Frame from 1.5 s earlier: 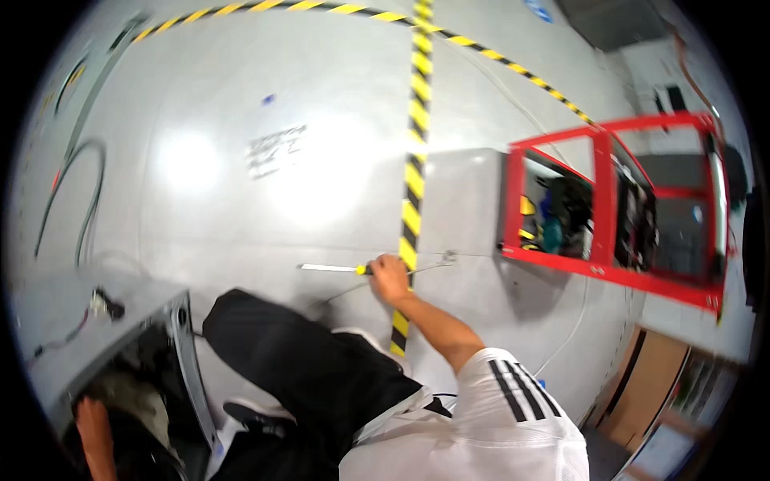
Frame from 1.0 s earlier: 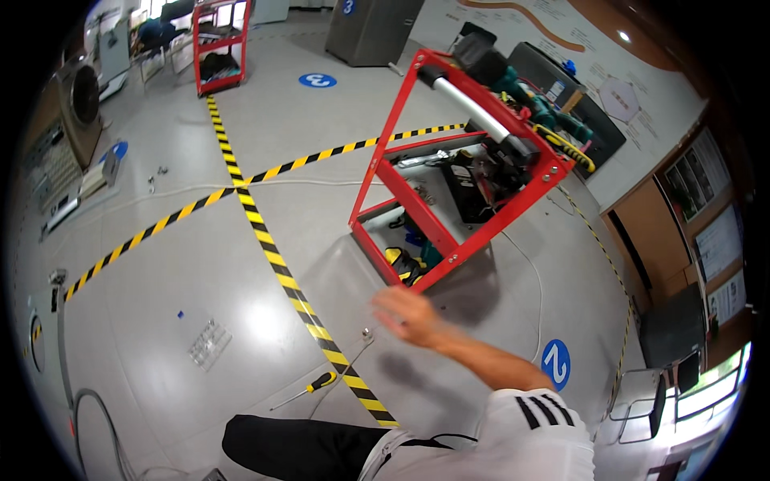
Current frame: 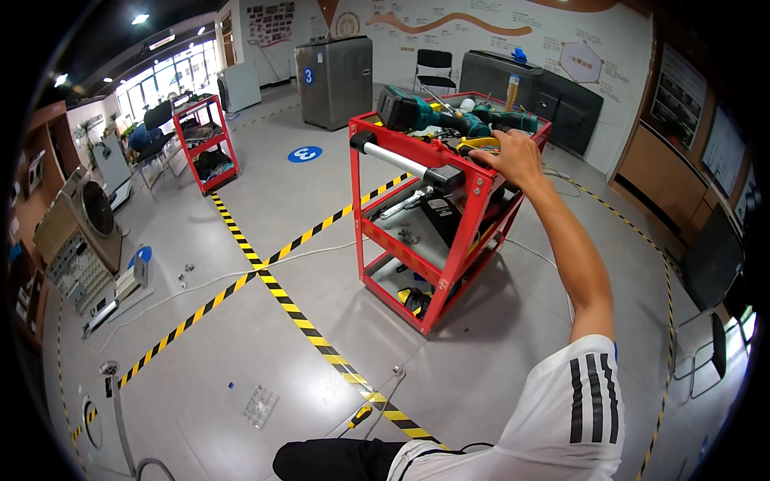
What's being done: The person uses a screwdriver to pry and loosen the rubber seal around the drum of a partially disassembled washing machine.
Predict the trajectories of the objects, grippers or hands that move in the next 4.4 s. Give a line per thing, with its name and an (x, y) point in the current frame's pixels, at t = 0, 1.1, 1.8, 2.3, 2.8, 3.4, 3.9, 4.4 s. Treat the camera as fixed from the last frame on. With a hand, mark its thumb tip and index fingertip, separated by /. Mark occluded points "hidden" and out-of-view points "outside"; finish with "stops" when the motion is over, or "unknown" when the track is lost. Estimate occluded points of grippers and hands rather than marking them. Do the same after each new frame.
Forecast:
left hand: outside outside outside outside outside outside outside (414, 436)/(407, 450)
right hand: (473, 154)/(496, 138) (480, 146)/(499, 135) (488, 148)/(504, 141) (483, 166)/(503, 154) (478, 185)/(495, 163) (468, 187)/(487, 164) (470, 190)/(488, 165) (479, 195)/(482, 172)

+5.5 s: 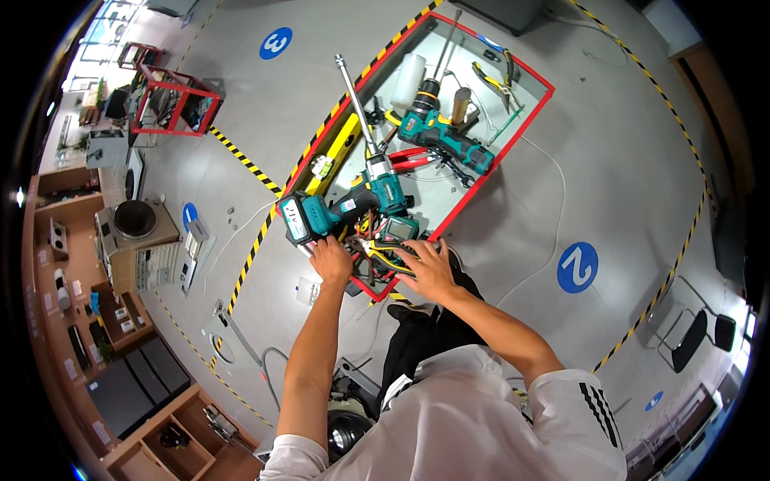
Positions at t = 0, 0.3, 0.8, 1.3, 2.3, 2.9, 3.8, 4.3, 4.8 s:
large yellow and black flathead screwdriver: hidden hidden (342, 255) (353, 350) (355, 434) (340, 428) (351, 408) (351, 415) (353, 424)
left hand: (340, 245)/(333, 244) (340, 248)/(329, 246) (338, 287)/(332, 284) (366, 387)/(371, 375) (377, 459)/(376, 455) (326, 464)/(324, 464) (321, 458)/(319, 455) stops
right hand: (402, 277)/(398, 252) (400, 279)/(395, 253) (402, 279)/(398, 252) (391, 292)/(386, 266) (367, 442)/(373, 436) (342, 433)/(346, 428) (354, 409)/(354, 405) (354, 418)/(355, 412) (357, 428)/(356, 422)

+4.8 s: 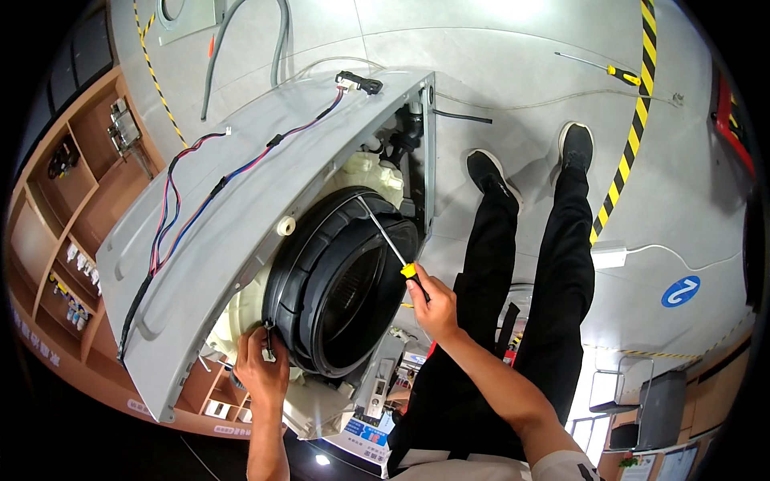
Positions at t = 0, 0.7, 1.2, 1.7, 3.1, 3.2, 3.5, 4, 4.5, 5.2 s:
large yellow and black flathead screwdriver: (403, 263) (430, 214) (429, 205) (419, 236) (434, 197) (435, 201) (417, 230) (415, 208) (420, 220) (419, 218)
wire spring clamp ring: (295, 244) (294, 247) (292, 246) (295, 243) (297, 254) (299, 254) (298, 268) (299, 258) (298, 259) (297, 265)
left hand: (271, 339)/(265, 331) (269, 339)/(264, 329) (268, 338)/(261, 328) (270, 337)/(264, 331) (270, 338)/(262, 331) (271, 337)/(262, 330) (279, 335)/(268, 327) (280, 327)/(269, 321) (278, 324)/(267, 322) (288, 320)/(233, 283)
right hand: (409, 283)/(415, 264) (443, 224)/(443, 212) (443, 214)/(441, 203) (428, 252)/(429, 238) (450, 199)/(449, 192) (451, 208)/(449, 197) (429, 247)/(434, 227) (426, 212)/(433, 210) (428, 228)/(432, 216) (429, 228)/(433, 215)

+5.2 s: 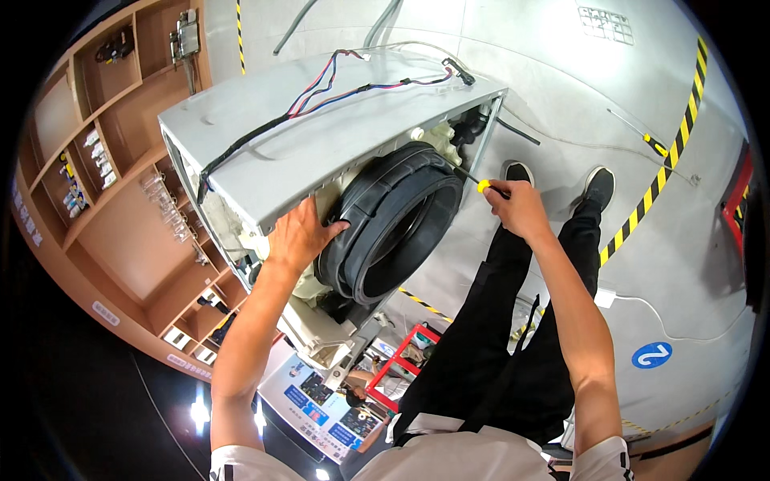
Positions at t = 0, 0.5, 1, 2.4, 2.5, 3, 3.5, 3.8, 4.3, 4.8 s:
large yellow and black flathead screwdriver: (480, 184) (484, 184) (484, 187) (499, 189) (502, 188) (502, 190) (502, 191) (503, 190) (501, 183) (498, 184)
wire spring clamp ring: (366, 188) (367, 182) (370, 184) (352, 218) (351, 218) (358, 214) (360, 216) (358, 216) (353, 228) (350, 231)
left hand: (345, 229)/(309, 178) (328, 239)/(311, 185) (332, 237)/(311, 187) (340, 267)/(340, 251) (337, 267)/(338, 250) (331, 256)/(338, 249) (333, 255)/(336, 249) (332, 255)/(337, 248) (336, 260)/(350, 246) (331, 261)/(342, 244)
right hand: (487, 193)/(490, 187) (491, 191)/(493, 186) (492, 194)/(495, 190) (500, 197)/(504, 198) (502, 197)/(505, 198) (502, 198)/(504, 199) (503, 197)/(505, 201) (503, 196)/(506, 198) (501, 189)/(507, 192) (498, 188)/(507, 195)

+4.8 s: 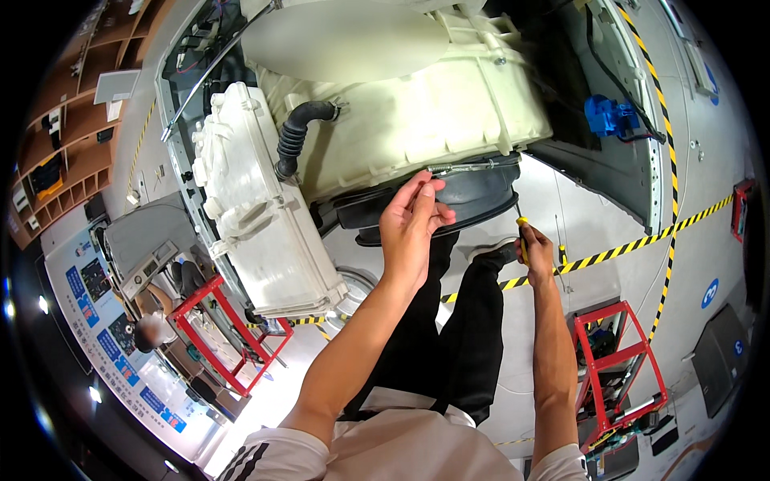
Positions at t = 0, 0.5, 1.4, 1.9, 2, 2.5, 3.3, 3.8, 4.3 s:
large yellow and black flathead screwdriver: (521, 219) (526, 216) (510, 213) (493, 213) (495, 213) (516, 207) (500, 216) (518, 253) (525, 287)
wire spring clamp ring: (450, 170) (464, 165) (546, 182) (522, 161) (517, 158) (516, 161) (525, 167) (514, 163) (475, 163)
left hand: (426, 186)/(430, 173) (419, 179)/(416, 173) (522, 199)/(533, 188) (489, 160)/(491, 145) (479, 155)/(486, 144) (482, 153)/(488, 143) (495, 157)/(501, 150) (486, 158)/(489, 150) (515, 255)/(522, 243)
right hand: (524, 223)/(517, 228) (525, 220)/(521, 225) (511, 221)/(508, 218) (491, 223)/(493, 217) (493, 223)/(493, 217) (518, 215)/(515, 215) (498, 225)/(495, 227) (519, 261)/(509, 264) (509, 288)/(516, 298)

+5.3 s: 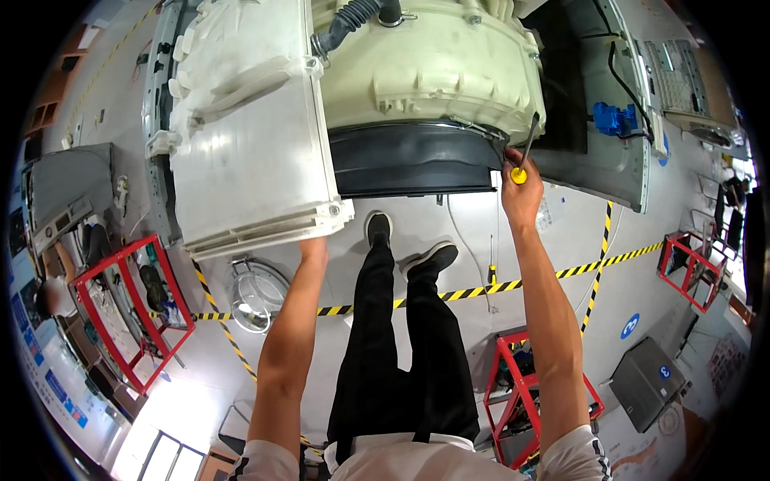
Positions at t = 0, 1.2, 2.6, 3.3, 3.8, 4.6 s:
large yellow and black flathead screwdriver: (521, 168) (512, 174) (494, 173) (479, 219) (490, 222) (512, 214)
wire spring clamp ring: (445, 121) (447, 120) (451, 122) (433, 174) (434, 186) (472, 179)
left hand: (309, 202)/(305, 196) (301, 197)/(287, 178) (399, 174)/(420, 130) (407, 182)/(405, 174) (345, 213)/(341, 198) (314, 210)/(307, 185)
right hand: (506, 161)/(509, 149) (505, 167)/(507, 140) (477, 165)/(485, 156) (471, 201)/(477, 196) (477, 200)/(486, 196) (501, 191)/(508, 185)

